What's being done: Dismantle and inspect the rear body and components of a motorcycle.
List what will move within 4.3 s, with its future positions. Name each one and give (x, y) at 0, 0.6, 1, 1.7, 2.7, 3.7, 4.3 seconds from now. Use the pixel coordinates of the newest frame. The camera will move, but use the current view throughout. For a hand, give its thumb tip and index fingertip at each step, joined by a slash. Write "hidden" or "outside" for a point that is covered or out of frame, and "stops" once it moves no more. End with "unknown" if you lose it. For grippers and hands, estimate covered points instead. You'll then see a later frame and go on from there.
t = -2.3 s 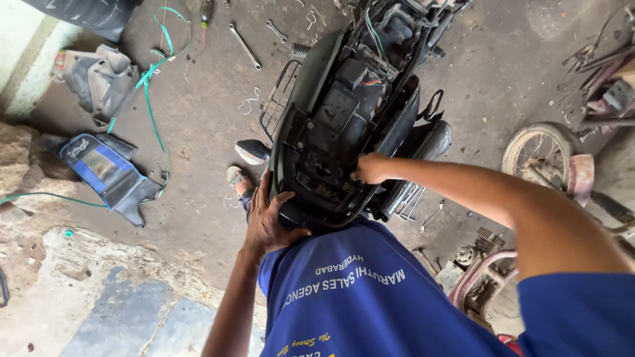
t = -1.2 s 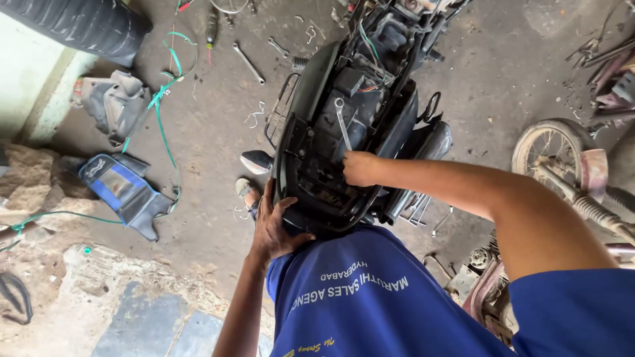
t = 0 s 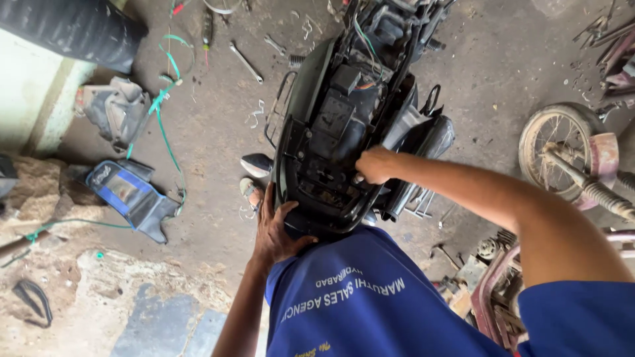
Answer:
long silver ring spanner: (385, 147) (348, 139) (358, 140) (381, 140) (335, 105) (336, 165) (345, 172)
left hand: (315, 240)/(295, 197) (315, 240)/(293, 198) (317, 241)/(296, 199) (321, 231)/(295, 197) (308, 241)/(295, 211) stops
right hand: (356, 178)/(371, 176) (358, 181)/(362, 172) (365, 161)/(360, 138) (376, 162)/(379, 142) (318, 139)/(333, 139) (315, 137)/(322, 152) (321, 141)/(324, 155)

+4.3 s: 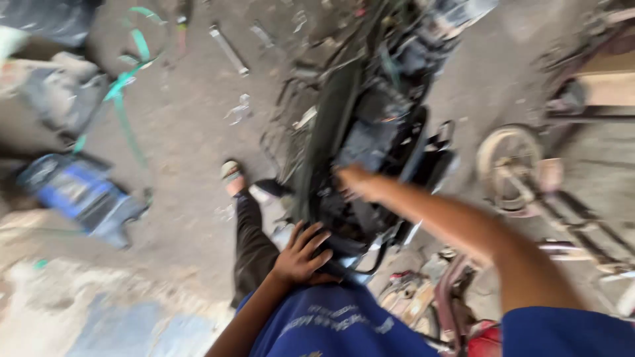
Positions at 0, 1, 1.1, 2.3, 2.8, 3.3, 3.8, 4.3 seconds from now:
long silver ring spanner: (359, 203) (380, 178) (376, 153) (362, 152) (367, 149) (356, 199) (363, 149) (354, 203)
left hand: (337, 283)/(326, 254) (336, 286)/(326, 257) (335, 286)/(325, 258) (337, 285)/(327, 258) (334, 285)/(325, 257) (336, 282)/(329, 254) (336, 288)/(306, 232) (338, 278)/(289, 222)
right hand: (334, 170)/(337, 185) (336, 174)/(347, 188) (335, 173)/(352, 178) (328, 177)/(344, 174) (334, 179)/(355, 180) (331, 168)/(344, 190) (333, 178)/(350, 180) (330, 162)/(339, 184)

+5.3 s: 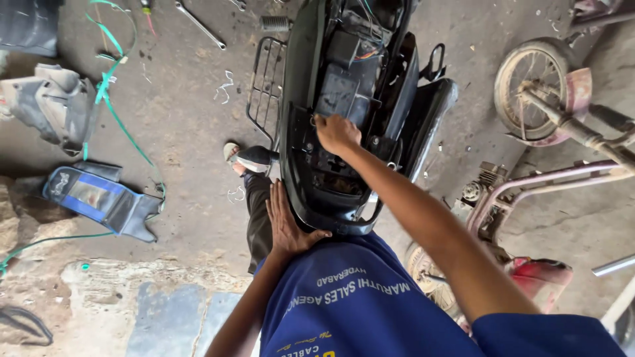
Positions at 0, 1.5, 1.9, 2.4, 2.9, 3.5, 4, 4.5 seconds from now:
long silver ring spanner: (351, 146) (350, 128) (346, 131) (343, 144) (347, 139) (378, 131) (413, 105) (388, 115)
left hand: (331, 233)/(277, 182) (304, 123)/(258, 89) (301, 126)/(262, 84) (299, 127)/(260, 90) (305, 123)/(266, 88) (316, 125)/(295, 82) (318, 207)/(309, 171) (302, 212)/(286, 179)
right hand: (317, 114)/(329, 140) (322, 132)/(339, 131) (320, 130)/(337, 134) (318, 133)/(330, 142) (343, 140)/(355, 145) (369, 132)/(380, 140) (424, 97)/(401, 106) (358, 141)/(368, 146)

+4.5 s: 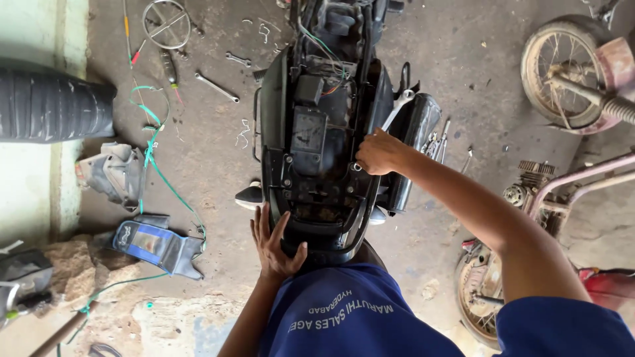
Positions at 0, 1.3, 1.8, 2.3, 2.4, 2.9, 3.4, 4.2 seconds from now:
long silver ring spanner: (382, 131) (385, 177) (382, 144) (378, 134) (358, 129) (389, 159) (381, 142) (364, 131)

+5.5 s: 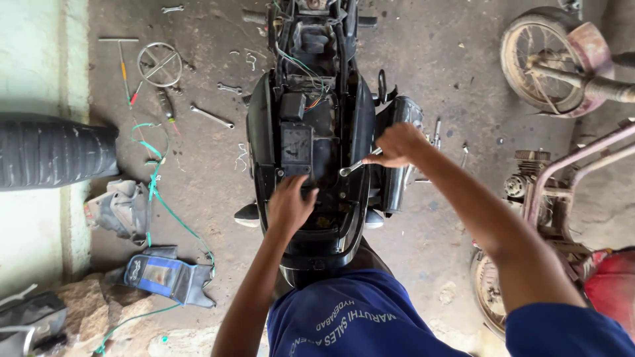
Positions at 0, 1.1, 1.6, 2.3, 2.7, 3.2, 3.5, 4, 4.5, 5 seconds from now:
long silver ring spanner: (378, 152) (373, 199) (372, 150) (341, 134) (369, 173) (377, 153) (357, 134) (341, 138) (349, 131) (355, 137)
left hand: (315, 191)/(305, 177) (338, 172)/(328, 167) (336, 181)/(323, 167) (334, 177)/(321, 165) (329, 169)/(320, 158) (335, 172)/(319, 158) (333, 175)/(319, 161) (331, 175)/(323, 160) (323, 167)/(319, 153) (321, 164)/(314, 150)
right hand: (363, 160)/(398, 155) (369, 196)/(378, 206) (357, 166)/(389, 157) (342, 158)/(345, 128) (358, 173)/(378, 165) (361, 163)/(384, 156) (348, 154)/(362, 136) (343, 157)/(350, 130) (341, 158)/(355, 129) (341, 159)/(362, 134)

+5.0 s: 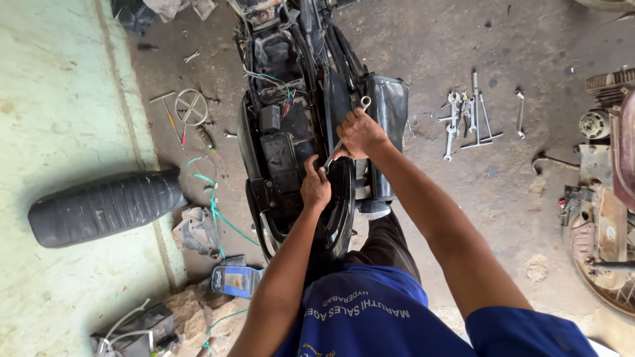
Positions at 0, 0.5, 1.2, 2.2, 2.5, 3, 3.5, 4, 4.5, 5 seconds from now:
long silver ring spanner: (344, 137) (351, 143) (309, 168) (291, 168) (316, 216) (301, 173) (327, 211) (277, 168) (290, 167) (284, 163)
left hand: (320, 167)/(313, 156) (321, 167)/(311, 153) (278, 209)/(246, 199) (290, 204)/(259, 200) (288, 201)/(259, 198) (293, 244)/(254, 236) (288, 247)/(252, 239) (288, 251)/(251, 240) stops
right hand: (333, 161)/(352, 133) (335, 164)/(358, 140) (297, 192)/(328, 174) (290, 194)/(308, 164) (303, 211)/(323, 222) (289, 201)/(299, 197) (302, 196)/(313, 203) (292, 192)/(296, 191) (299, 195)/(302, 190) (297, 196)/(297, 194)

